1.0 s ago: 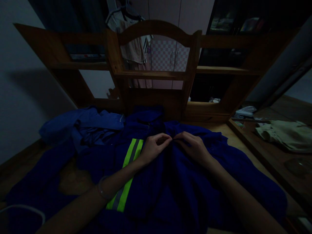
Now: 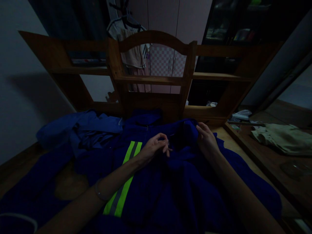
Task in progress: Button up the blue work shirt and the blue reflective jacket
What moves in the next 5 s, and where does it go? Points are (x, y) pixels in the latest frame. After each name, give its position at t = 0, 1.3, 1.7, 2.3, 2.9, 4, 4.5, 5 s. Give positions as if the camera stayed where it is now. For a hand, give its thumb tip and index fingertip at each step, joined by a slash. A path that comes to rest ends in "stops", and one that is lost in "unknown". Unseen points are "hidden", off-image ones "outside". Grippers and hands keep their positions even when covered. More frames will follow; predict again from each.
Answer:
blue reflective jacket: (164, 174) (162, 172) (161, 172) stops

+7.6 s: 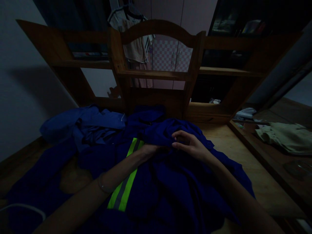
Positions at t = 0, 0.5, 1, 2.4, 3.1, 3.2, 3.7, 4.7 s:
right hand: (175, 145)/(173, 138) (175, 151)/(178, 146) (178, 138)/(178, 133) (178, 140)/(175, 139) (179, 137)/(175, 132) (178, 138)/(175, 134) (182, 134)/(180, 134) (177, 138)/(178, 140)

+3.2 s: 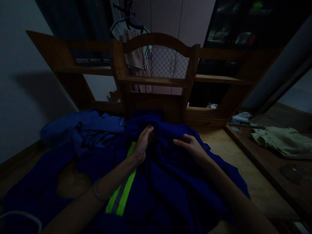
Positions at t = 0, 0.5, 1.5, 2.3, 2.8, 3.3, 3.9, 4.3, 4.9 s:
left hand: (153, 128)/(157, 125) (172, 146)/(172, 136) (171, 145)/(172, 137) (167, 140)/(165, 137) (168, 140)/(168, 139) (167, 142)/(167, 140) stops
right hand: (176, 141)/(173, 137) (179, 138)/(178, 138) (174, 141)/(176, 143) (173, 142)/(173, 143) (172, 143)/(172, 139) (173, 141)/(172, 137) (176, 140)/(172, 135) (175, 141)/(172, 136) (175, 142)/(176, 137)

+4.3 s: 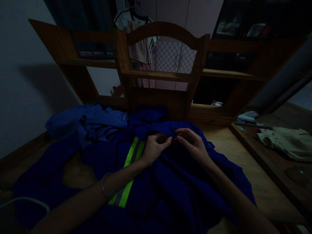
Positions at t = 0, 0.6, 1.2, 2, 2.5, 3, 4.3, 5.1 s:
left hand: (173, 139)/(172, 138) (173, 138)/(172, 137) (165, 130)/(171, 134) (175, 141)/(172, 134) (176, 142)/(175, 138) (176, 140)/(174, 136) stops
right hand: (180, 137)/(176, 132) (179, 138)/(180, 133) (178, 139)/(180, 134) (179, 138)/(180, 132) (179, 136)/(183, 141) (181, 135)/(184, 140) (180, 137)/(182, 141) (180, 134)/(188, 141)

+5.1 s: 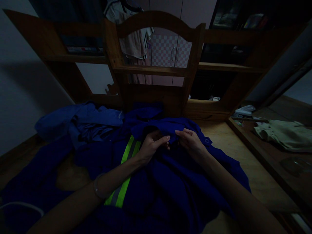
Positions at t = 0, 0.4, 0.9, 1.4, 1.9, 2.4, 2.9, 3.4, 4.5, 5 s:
right hand: (176, 131)/(184, 138) (176, 132)/(182, 139) (176, 132)/(182, 138) (177, 132)/(183, 139) (174, 139)/(176, 138) (177, 133)/(176, 135) (176, 133)/(177, 137) (177, 132)/(176, 136) (174, 135)/(173, 136) (174, 136)/(172, 138)

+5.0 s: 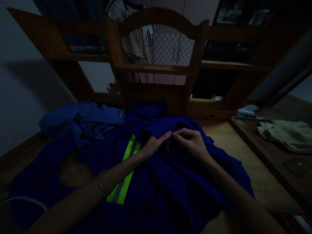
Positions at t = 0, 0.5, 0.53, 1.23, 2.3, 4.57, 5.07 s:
blue reflective jacket: (161, 167) (161, 167) (161, 167) (160, 166) (160, 167) (149, 175) (151, 177)

